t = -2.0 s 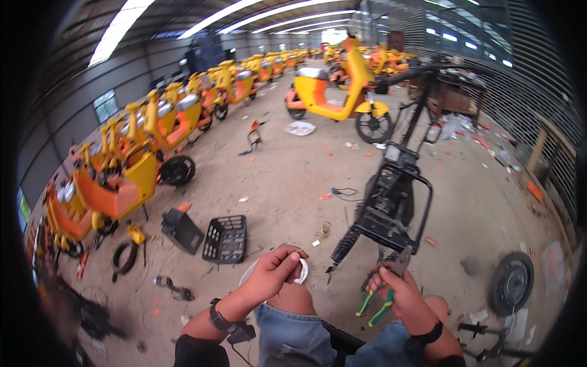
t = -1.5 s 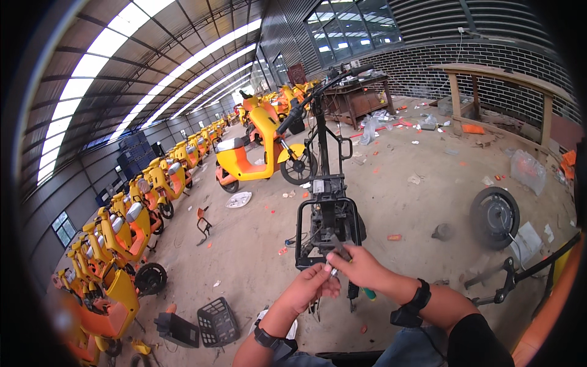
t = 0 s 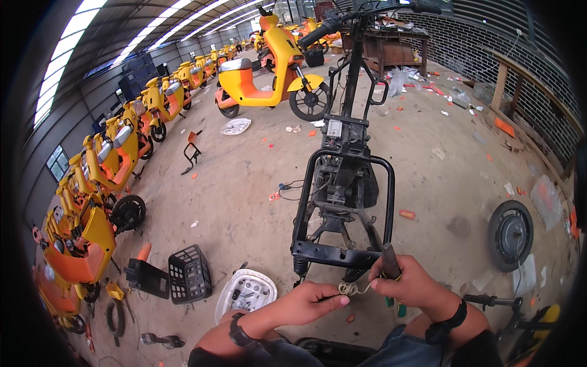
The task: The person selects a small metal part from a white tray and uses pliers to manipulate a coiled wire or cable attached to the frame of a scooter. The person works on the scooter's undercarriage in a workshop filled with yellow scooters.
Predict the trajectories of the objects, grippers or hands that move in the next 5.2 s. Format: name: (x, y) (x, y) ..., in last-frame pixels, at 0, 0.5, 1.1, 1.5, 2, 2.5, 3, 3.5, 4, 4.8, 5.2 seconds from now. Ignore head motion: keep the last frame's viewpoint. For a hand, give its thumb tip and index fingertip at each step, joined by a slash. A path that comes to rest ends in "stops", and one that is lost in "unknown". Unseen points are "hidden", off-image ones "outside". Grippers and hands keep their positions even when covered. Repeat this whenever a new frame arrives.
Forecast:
green and yellow pliers: (392, 272) (417, 266) (456, 248) (393, 299) (386, 289) (388, 288) (382, 282) (362, 262) (350, 269) (340, 284) (340, 284)
beige coiled wire: (349, 289) (368, 281) (363, 278) (352, 314) (342, 290) (333, 290) (325, 271) (308, 264) (287, 241) (313, 251) (314, 255)
left hand: (344, 302)/(339, 306) (322, 307)/(317, 315) (282, 312)/(278, 323) (338, 320)/(342, 331) (311, 299)/(323, 307) (304, 297)/(316, 301) (331, 284)/(339, 281) (317, 274)/(326, 275) (296, 259)/(301, 250) (320, 274)/(323, 270) (326, 279)/(326, 275)
right hand: (373, 283)/(372, 281) (414, 254)/(412, 251) (451, 240)/(449, 233) (374, 294)/(369, 291) (365, 294)/(369, 283) (365, 287)/(366, 276) (397, 231)/(389, 237) (346, 284)/(339, 247) (345, 288)/(335, 258) (334, 302)/(323, 279) (337, 302)/(324, 277)

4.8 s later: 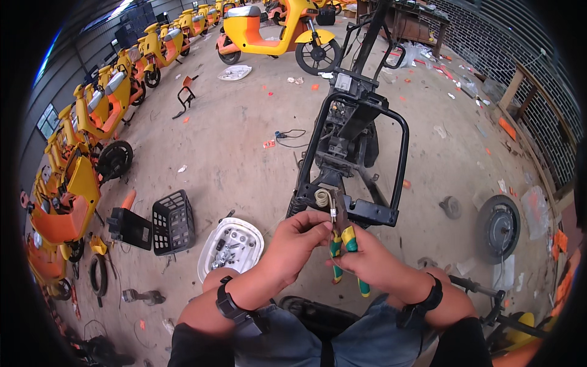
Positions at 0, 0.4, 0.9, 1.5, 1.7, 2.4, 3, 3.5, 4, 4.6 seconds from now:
beige coiled wire: (323, 197) (323, 202) (312, 196) (316, 198) (311, 193) (308, 184) (298, 179) (313, 191) (318, 200) (317, 200)
left hand: (328, 224)/(331, 221) (334, 231)/(334, 226) (329, 221)/(328, 220) (330, 228)/(326, 225) (321, 221)/(318, 214) (316, 211)/(319, 204) (305, 205)/(307, 207) (326, 219)/(327, 219) (332, 226)/(330, 228) (332, 224)/(329, 229)
right hand: (339, 258)/(328, 231) (341, 259)/(328, 229) (341, 261)/(326, 232) (338, 260)/(330, 227) (338, 259)/(328, 227) (344, 241)/(336, 223) (336, 241)/(336, 240) (338, 243)/(337, 226) stops

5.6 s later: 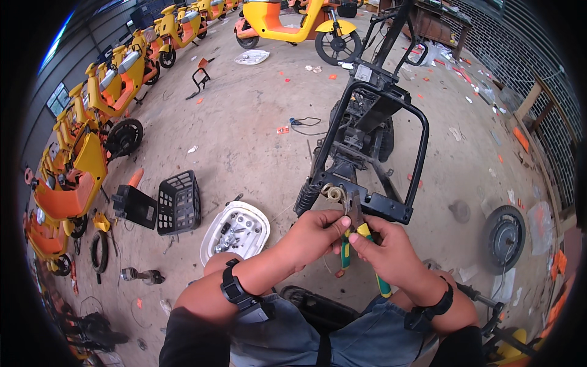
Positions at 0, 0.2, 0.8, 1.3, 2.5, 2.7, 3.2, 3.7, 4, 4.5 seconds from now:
green and yellow pliers: (359, 235) (359, 235) (353, 236) (348, 224) (347, 233) (346, 233) (346, 234) (352, 224) (362, 216) (358, 225)
beige coiled wire: (335, 194) (331, 193) (327, 191) (318, 178) (311, 195) (311, 196) (310, 198) (301, 198) (298, 182) (312, 191)
left hand: (350, 218)/(357, 225) (351, 218)/(358, 229) (342, 212)/(354, 225) (333, 198)/(341, 208) (323, 204)/(316, 194) (321, 206)/(317, 203) (322, 207)/(322, 208) (315, 204)/(317, 205) (307, 189)/(304, 187) (325, 201)/(327, 195)
right hand: (352, 237)/(350, 224) (350, 235)/(355, 214) (346, 242)/(350, 206) (348, 258)/(345, 204) (355, 268)/(338, 238) (354, 268)/(337, 240) (355, 268)/(342, 225) (359, 262)/(347, 226) (370, 252)/(357, 213) (367, 259)/(350, 217)

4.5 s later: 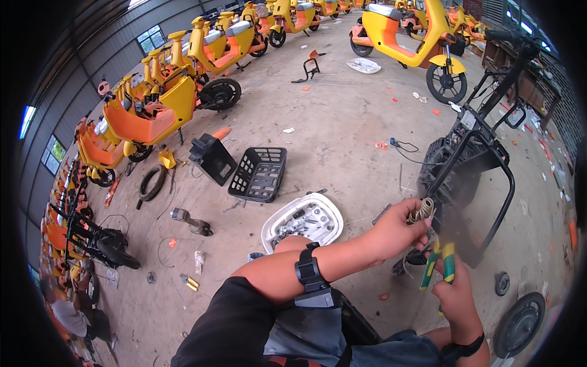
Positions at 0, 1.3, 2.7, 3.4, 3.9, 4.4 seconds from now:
green and yellow pliers: (443, 253) (436, 251) (434, 255) (429, 256) (428, 256) (429, 246)
beige coiled wire: (422, 210) (422, 215) (429, 207) (431, 220) (433, 220) (438, 198)
left hand: (431, 222)/(431, 218) (431, 225)/(430, 220) (426, 218)/(411, 197) (423, 226)/(415, 218) (437, 234)/(426, 234) (442, 224)/(436, 222)
right hand: (438, 285)/(439, 244) (432, 283)/(436, 243) (432, 285)/(440, 243) (426, 288)/(427, 251) (425, 285)/(432, 242) (410, 289)/(421, 249)

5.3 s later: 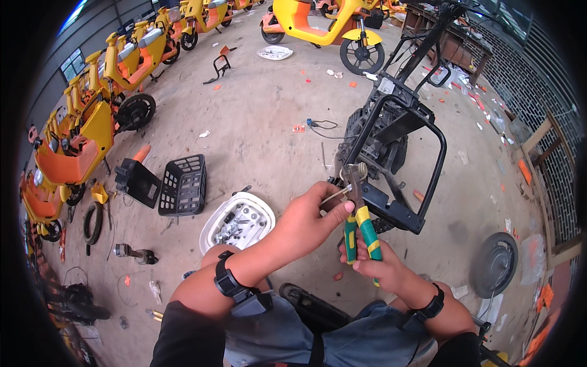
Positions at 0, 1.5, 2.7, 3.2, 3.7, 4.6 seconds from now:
green and yellow pliers: (359, 217) (338, 208) (357, 217) (354, 219) (356, 216) (360, 211)
beige coiled wire: (356, 172) (333, 154) (357, 170) (356, 177) (353, 170) (351, 160)
left hand: (349, 204)/(336, 196) (376, 249)/(358, 210) (342, 203)/(341, 182) (339, 193)/(335, 183) (339, 194)/(340, 185) (342, 189)/(340, 195)
right hand: (356, 264)/(346, 244) (337, 260)/(350, 228) (361, 270)/(351, 221) (366, 276)/(350, 222) (366, 272)/(351, 220) (370, 264)/(359, 210)

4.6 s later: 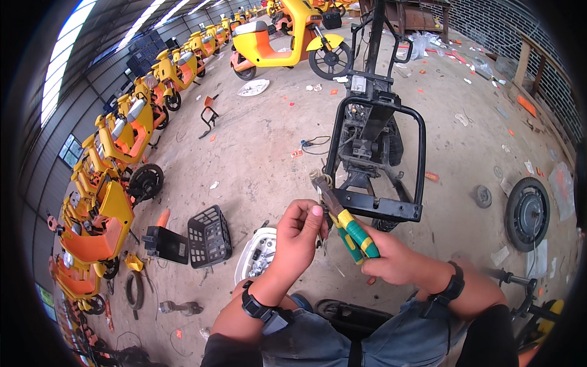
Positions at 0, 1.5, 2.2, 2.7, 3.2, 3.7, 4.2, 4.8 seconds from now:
beige coiled wire: (318, 178) (305, 187) (305, 194) (304, 179) (307, 192) (304, 199) (305, 193) (276, 202)
left hand: (317, 207)/(319, 212) (327, 211)/(326, 217) (332, 216)/(328, 226) (322, 211)/(322, 217) (332, 226)/(325, 232) (331, 223)/(325, 229) (321, 216)/(323, 219) (292, 201)/(279, 191)
right hand: (366, 267)/(344, 219) (361, 269)/(344, 217) (369, 269)/(345, 220) (371, 272)/(346, 227) (373, 271)/(348, 224) (372, 274)/(349, 230) (370, 267)/(347, 221) (377, 273)/(347, 236)

